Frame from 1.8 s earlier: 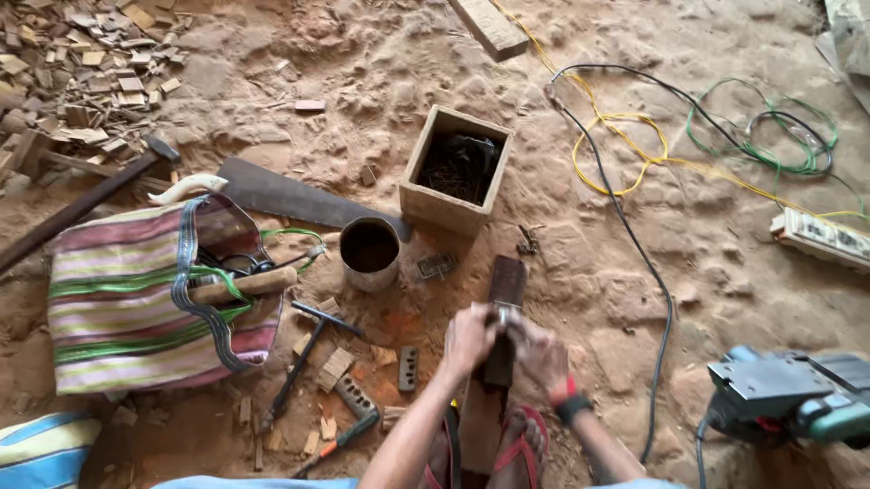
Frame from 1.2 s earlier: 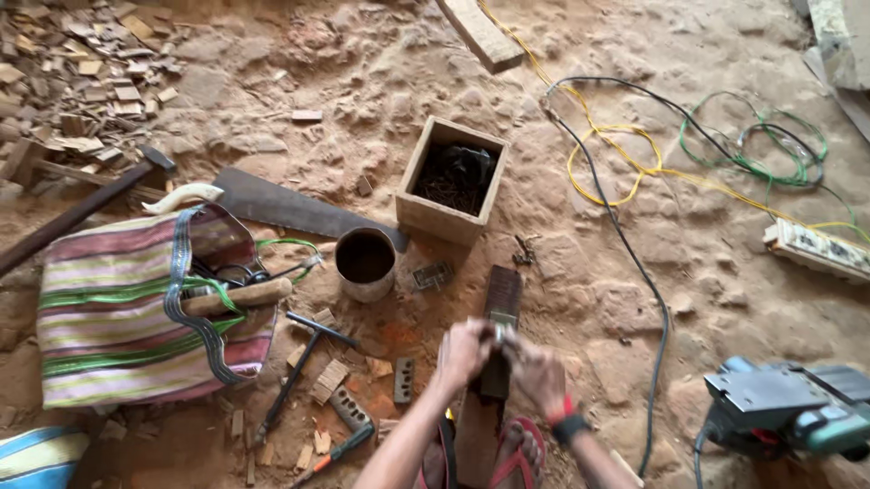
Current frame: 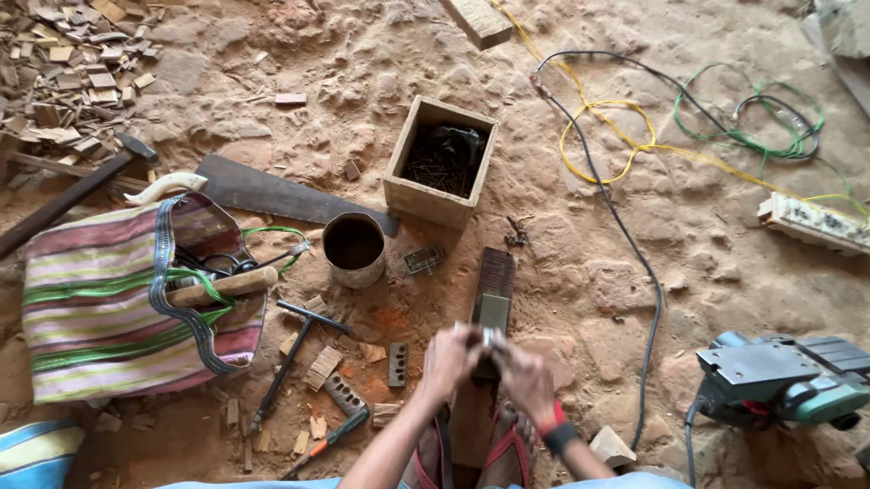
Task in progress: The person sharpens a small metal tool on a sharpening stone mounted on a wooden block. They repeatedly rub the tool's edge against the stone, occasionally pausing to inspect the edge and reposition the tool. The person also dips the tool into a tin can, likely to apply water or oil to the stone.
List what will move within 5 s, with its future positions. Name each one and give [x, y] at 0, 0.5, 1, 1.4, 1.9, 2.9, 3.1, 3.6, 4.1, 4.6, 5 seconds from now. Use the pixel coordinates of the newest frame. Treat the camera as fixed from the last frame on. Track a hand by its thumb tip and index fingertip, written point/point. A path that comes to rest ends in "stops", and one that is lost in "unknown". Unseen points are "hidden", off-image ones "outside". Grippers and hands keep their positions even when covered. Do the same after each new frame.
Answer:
small silver planer blade: [487, 337] [491, 311] [492, 302] [482, 340] [477, 357] [483, 344] [480, 348] [478, 365] [482, 358] [486, 335] [496, 303]
left hand: [487, 343]/[486, 332] [494, 319]/[490, 305] [494, 310]/[489, 295] [485, 346]/[482, 337] [481, 369]/[478, 355] [483, 355]/[481, 343] [481, 358]/[478, 346] [484, 380]/[478, 363] [485, 373]/[481, 356] [487, 347]/[486, 334] [498, 312]/[491, 302]
right hand: [491, 346]/[485, 324] [491, 321]/[488, 298] [492, 306]/[489, 282] [491, 343]/[485, 318] [484, 363]/[481, 338] [484, 347]/[480, 326] [484, 350]/[482, 327] [484, 364]/[483, 341] [485, 358]/[483, 332] [489, 339]/[482, 321] [498, 306]/[495, 289]

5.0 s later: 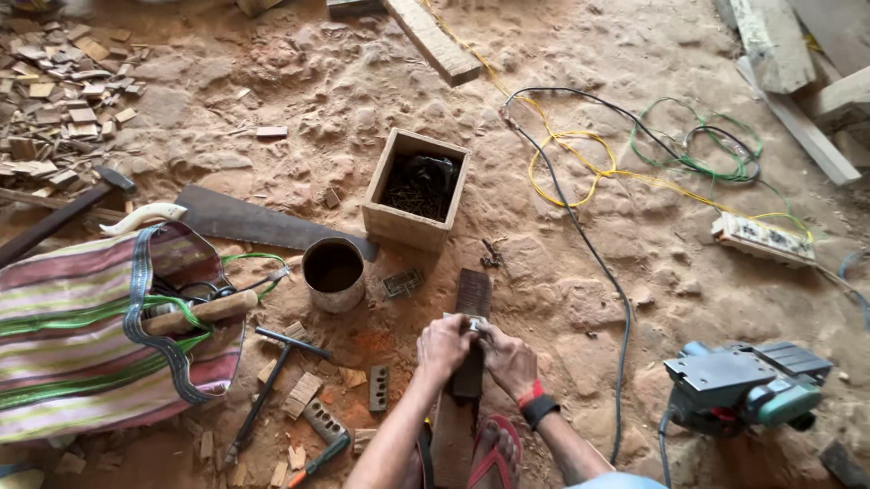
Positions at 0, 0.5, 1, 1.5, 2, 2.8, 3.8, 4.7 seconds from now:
small silver planer blade: [473, 325] [466, 335] [460, 360] [458, 381] [459, 387] [472, 325] [462, 364] [467, 342]
left hand: [476, 333]/[469, 324] [469, 339]/[465, 332] [465, 371]/[461, 359] [464, 389]/[462, 375] [464, 392]/[463, 380] [473, 329]/[469, 319] [465, 366]/[469, 357] [468, 346]/[468, 334]
right hand: [474, 326]/[471, 310] [473, 340]/[468, 320] [468, 364]/[462, 344] [463, 387]/[462, 363] [467, 392]/[462, 374] [478, 329]/[470, 312] [472, 375]/[470, 356] [471, 350]/[470, 329]

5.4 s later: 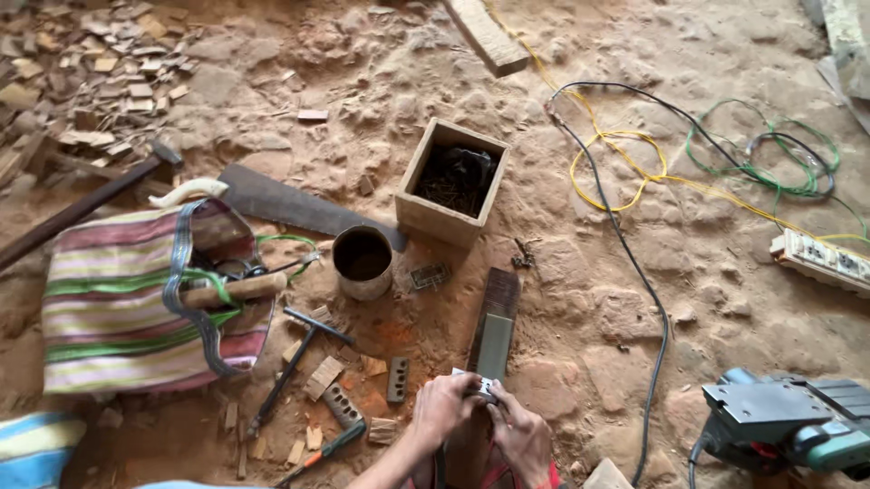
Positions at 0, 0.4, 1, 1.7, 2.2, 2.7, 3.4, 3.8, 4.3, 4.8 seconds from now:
small silver planer blade: [480, 386] [488, 344] [486, 361] [478, 381] [480, 376] [481, 363] [477, 379] [483, 353] [490, 335] [490, 322]
left hand: [482, 387]/[483, 372] [492, 351]/[489, 339] [489, 371]/[488, 355] [483, 390]/[483, 373] [488, 383]/[488, 371] [486, 370]/[485, 357] [483, 386]/[481, 369] [486, 359]/[486, 346] [490, 342]/[490, 329] [494, 326]/[491, 314]
right hand: [485, 391]/[486, 361] [492, 350]/[494, 334] [494, 373]/[493, 351] [483, 393]/[487, 365] [488, 383]/[488, 360] [487, 375]/[486, 352] [483, 388]/[485, 364] [488, 362]/[488, 342] [492, 340]/[495, 321] [493, 326]/[494, 312]

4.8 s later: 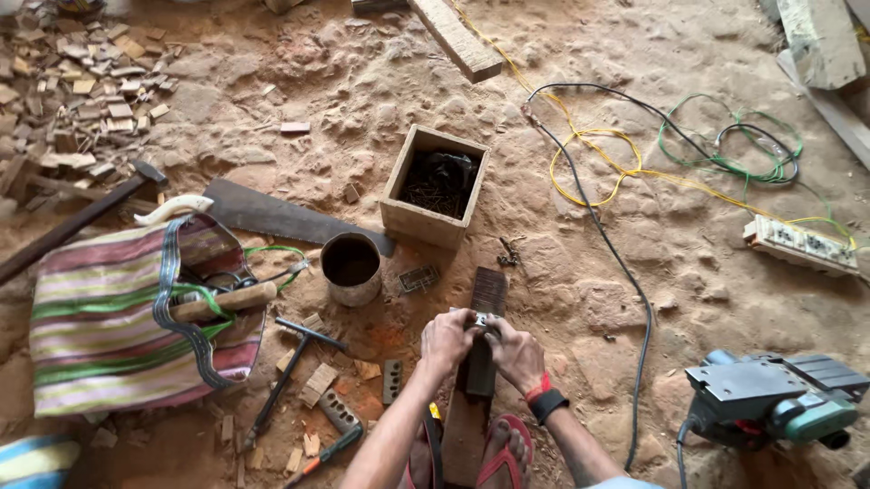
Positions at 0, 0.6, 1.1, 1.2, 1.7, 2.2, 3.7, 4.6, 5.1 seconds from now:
small silver planer blade: [478, 321] [479, 318] [480, 317] [481, 326] [479, 318] [478, 321] [465, 383] [477, 322] [476, 319]
left hand: [483, 324]/[479, 313] [479, 322]/[478, 310] [487, 315]/[482, 303] [483, 329]/[480, 319] [481, 322]/[475, 313] [478, 327]/[477, 321] [469, 400]/[466, 380] [472, 335]/[467, 323] [476, 329]/[472, 316]
right hand: [482, 324]/[482, 310] [478, 315]/[476, 302] [481, 312]/[479, 299] [481, 327]/[476, 314] [476, 321]/[477, 303] [480, 324]/[476, 308] [471, 384]/[470, 359] [473, 317]/[469, 294] [469, 311]/[468, 291]

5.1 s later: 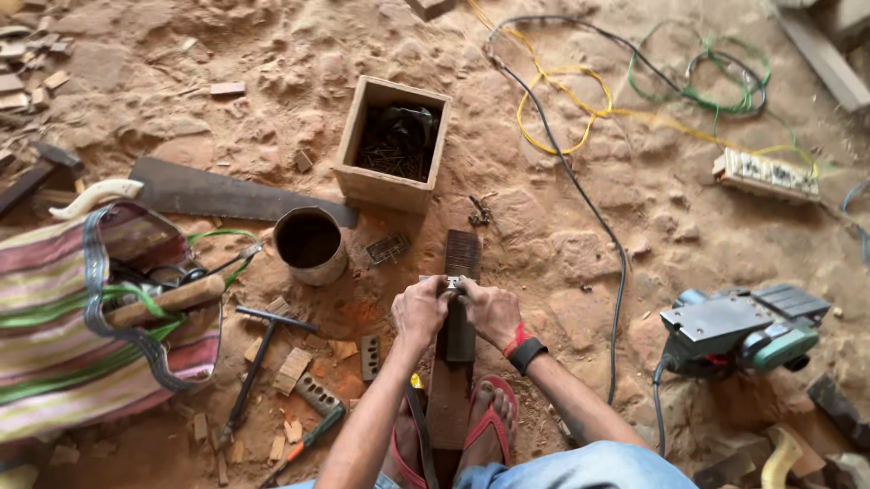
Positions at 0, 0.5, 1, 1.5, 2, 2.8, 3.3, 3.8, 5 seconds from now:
small silver planer blade: [450, 284] [454, 292] [452, 313] [451, 340] [454, 343] [456, 306] [455, 325] [456, 339] [455, 303]
left hand: [452, 292]/[446, 280] [457, 301]/[451, 293] [457, 323]/[451, 315] [457, 350]/[452, 341] [460, 355]/[455, 338] [455, 314]/[455, 309] [456, 344]/[449, 333] [459, 355]/[453, 343] [454, 316]/[451, 310]
right hand: [441, 279]/[439, 258] [454, 296]/[451, 276] [453, 314]/[448, 293] [449, 341]/[445, 318] [456, 343]/[454, 322] [465, 301]/[457, 281] [461, 320]/[457, 295] [457, 340]/[458, 314] [461, 298]/[457, 283]

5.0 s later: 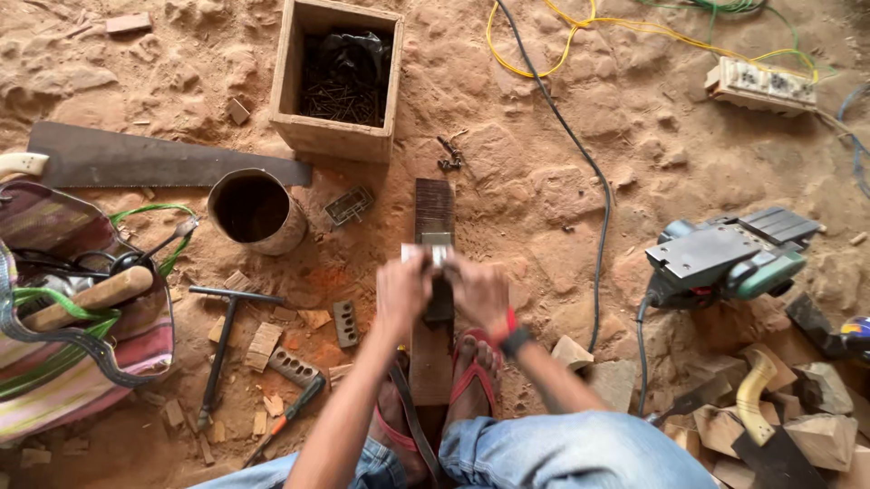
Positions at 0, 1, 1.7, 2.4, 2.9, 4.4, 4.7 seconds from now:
small silver planer blade: [431, 255] [433, 295] [436, 243] [436, 242] [432, 237] [429, 262] [429, 274]
left hand: [432, 267]/[428, 262] [438, 305]/[433, 291] [441, 250]/[436, 241] [444, 248]/[435, 242] [440, 238]/[430, 232] [431, 270]/[426, 268] [432, 284]/[429, 273]
right hand: [435, 253]/[430, 237] [441, 298]/[433, 282] [445, 245]/[438, 235] [445, 252]/[444, 234] [432, 240]/[433, 224] [438, 265]/[434, 247] [440, 282]/[431, 265]

